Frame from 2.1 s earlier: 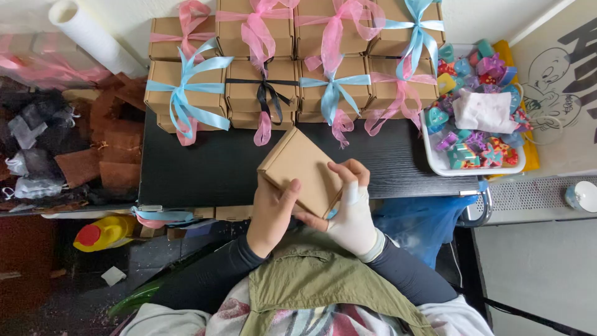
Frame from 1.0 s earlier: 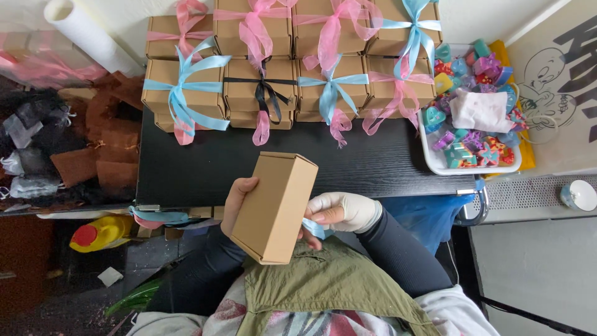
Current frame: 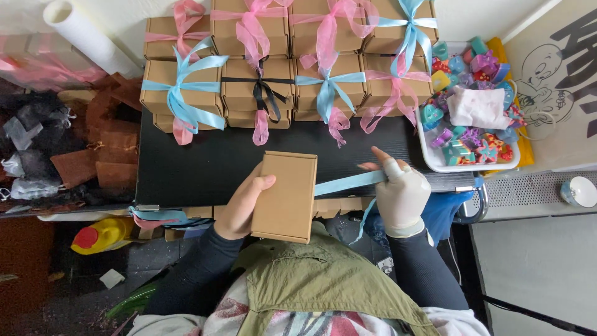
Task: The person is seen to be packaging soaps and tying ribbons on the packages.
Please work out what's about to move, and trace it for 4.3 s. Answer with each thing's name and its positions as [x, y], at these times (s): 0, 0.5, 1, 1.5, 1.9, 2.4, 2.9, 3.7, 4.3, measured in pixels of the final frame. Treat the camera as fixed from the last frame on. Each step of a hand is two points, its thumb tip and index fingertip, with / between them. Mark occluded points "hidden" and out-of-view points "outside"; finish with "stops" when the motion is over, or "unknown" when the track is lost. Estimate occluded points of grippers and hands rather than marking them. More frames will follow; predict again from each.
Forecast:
small brown cardboard box: [285, 196] [300, 184] [306, 181] [306, 181] [306, 181] [306, 181] [311, 185] [302, 187] [319, 195]
light blue satin ribbon: [343, 184] [342, 190] [338, 191] [326, 178] [341, 178] [354, 177] [361, 196] [289, 199] [306, 191]
left hand: [272, 177]/[290, 164] [293, 173]/[265, 142] [266, 178]/[256, 135] [342, 239]/[363, 208] [321, 224]/[332, 156] [321, 223]/[339, 173] [325, 220]/[333, 166] [328, 181]/[329, 143] [316, 181]/[308, 145]
right hand: [373, 166]/[373, 151] [358, 196]/[346, 164] [383, 202]/[375, 163] [350, 160]/[335, 154] [373, 161]/[358, 153] [411, 153]/[393, 152] [458, 230]/[453, 175] [313, 183]/[309, 183] [318, 163]/[315, 141]

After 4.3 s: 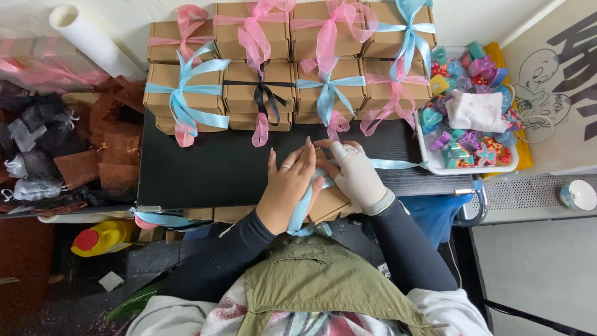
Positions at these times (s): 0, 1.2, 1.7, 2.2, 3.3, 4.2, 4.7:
small brown cardboard box: [326, 194] [343, 184] [347, 194] [351, 192] [363, 178] [378, 169] [367, 179]
light blue satin ribbon: [310, 191] [326, 187] [340, 199] [342, 197] [340, 176] [355, 166] [342, 174]
left hand: [320, 181]/[312, 145] [312, 179]/[317, 159] [291, 182]/[299, 177] [275, 202]/[303, 196] [304, 207]/[306, 215] [304, 212]/[306, 220] [301, 196]/[318, 191]
right hand: [322, 164]/[319, 141] [357, 203]/[352, 211] [374, 203]/[374, 219] [376, 199]/[387, 219] [374, 193]/[354, 194] [391, 188]/[370, 182] [375, 199]/[353, 191]

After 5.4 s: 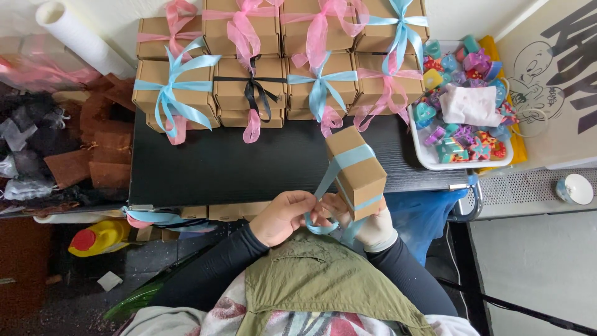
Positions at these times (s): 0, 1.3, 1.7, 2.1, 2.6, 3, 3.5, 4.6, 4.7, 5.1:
small brown cardboard box: [355, 173] [311, 176] [311, 175] [312, 175] [311, 175] [310, 175] [313, 173] [323, 178] [324, 176] [323, 169]
light blue satin ribbon: [336, 166] [310, 179] [311, 171] [313, 168] [306, 166] [305, 169] [313, 171] [320, 167] [320, 167] [316, 161]
left hand: [311, 200]/[316, 210] [294, 181]/[282, 153] [297, 179]/[273, 143] [321, 211]/[314, 196] [278, 162]/[283, 143] [221, 120]/[210, 121] [312, 176]/[305, 163] [315, 174]/[312, 143] [316, 174]/[312, 144] [313, 170]/[310, 141]
right hand: [371, 190]/[341, 180] [344, 181]/[351, 191] [337, 162]/[340, 180] [341, 160]/[338, 179] [343, 159]/[334, 175] [343, 159]/[335, 177] [346, 168]/[338, 183] [321, 206]/[325, 200] [324, 199]/[323, 186] [312, 181]/[318, 169]

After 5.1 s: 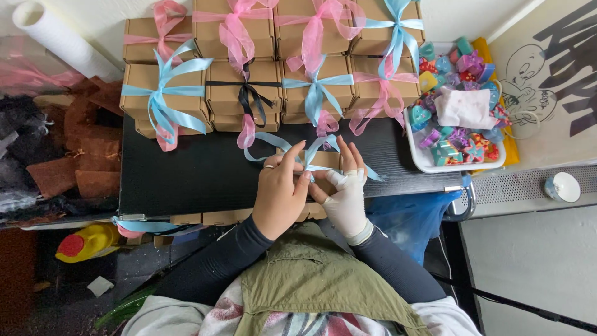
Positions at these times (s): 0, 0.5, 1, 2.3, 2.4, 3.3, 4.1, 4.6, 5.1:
small brown cardboard box: [317, 173] [317, 178] [318, 175] [292, 178] stops
light blue satin ribbon: [311, 164] [313, 174] [316, 176] [291, 174] stops
left hand: [307, 173]/[304, 145] [308, 172]/[306, 144] [333, 190]/[320, 146] [266, 182]/[254, 189] [265, 181]/[253, 189] [284, 212]/[274, 208] [286, 188]/[265, 188] [268, 171]/[267, 180] [257, 172]/[266, 184]
right hand: [307, 184]/[313, 172] [337, 206]/[342, 204] [362, 196]/[358, 196] [304, 176]/[318, 167] [305, 174]/[321, 169] [314, 181]/[295, 170] stops

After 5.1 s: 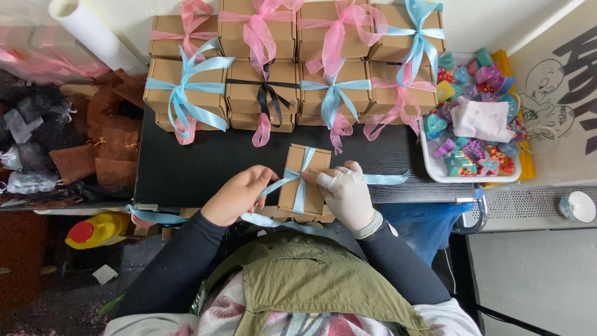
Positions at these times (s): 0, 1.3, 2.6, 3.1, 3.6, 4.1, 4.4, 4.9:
light blue satin ribbon: [299, 175] [297, 175] [296, 175] [299, 178] [304, 172] [307, 181] stops
left hand: [269, 172]/[276, 184] [271, 215]/[259, 217] [267, 231]/[273, 208] [280, 198]/[292, 181] [301, 180]/[303, 158] [292, 174]/[291, 170] [303, 175]/[304, 161] [310, 183]/[318, 172]
right hand: [321, 182]/[304, 174] [318, 179]/[305, 173] [317, 179]/[304, 173] [318, 181]/[308, 174] [321, 182]/[308, 177] [323, 172]/[331, 161] [340, 179]/[347, 188] [345, 184]/[347, 186]

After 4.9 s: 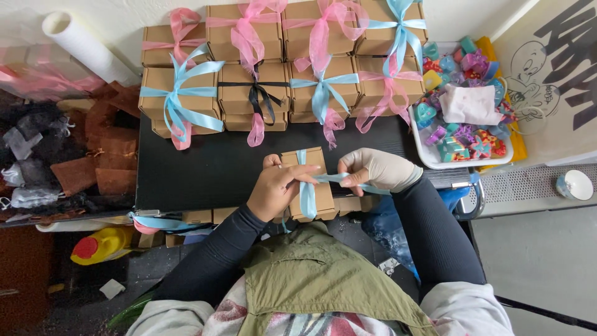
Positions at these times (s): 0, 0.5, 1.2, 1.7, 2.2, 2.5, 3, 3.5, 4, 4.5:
small brown cardboard box: [308, 182] [308, 182] [308, 182] [308, 182] [308, 182] [307, 184] [304, 187] [305, 183] [298, 183] [286, 180]
light blue satin ribbon: [309, 181] [305, 180] [303, 187] [310, 185] [308, 182] [309, 184] [309, 184] [312, 181] [308, 182] [297, 178]
left hand: [308, 180]/[315, 169] [305, 184]/[305, 143] [308, 183]/[313, 177] [310, 183]/[305, 161] [295, 184]/[284, 162] [273, 183]/[256, 168] [276, 184]/[264, 174] [283, 190]/[263, 167] [292, 194]/[281, 190] [285, 186]/[278, 185]
right hand: [343, 180]/[346, 181] [310, 184]/[306, 184] [319, 178]/[325, 172] [315, 191]/[322, 166] [333, 184]/[340, 184] [346, 179]/[350, 179] [371, 173]/[366, 183] [371, 172]/[360, 176] [338, 182]/[350, 170] [304, 183]/[304, 173]

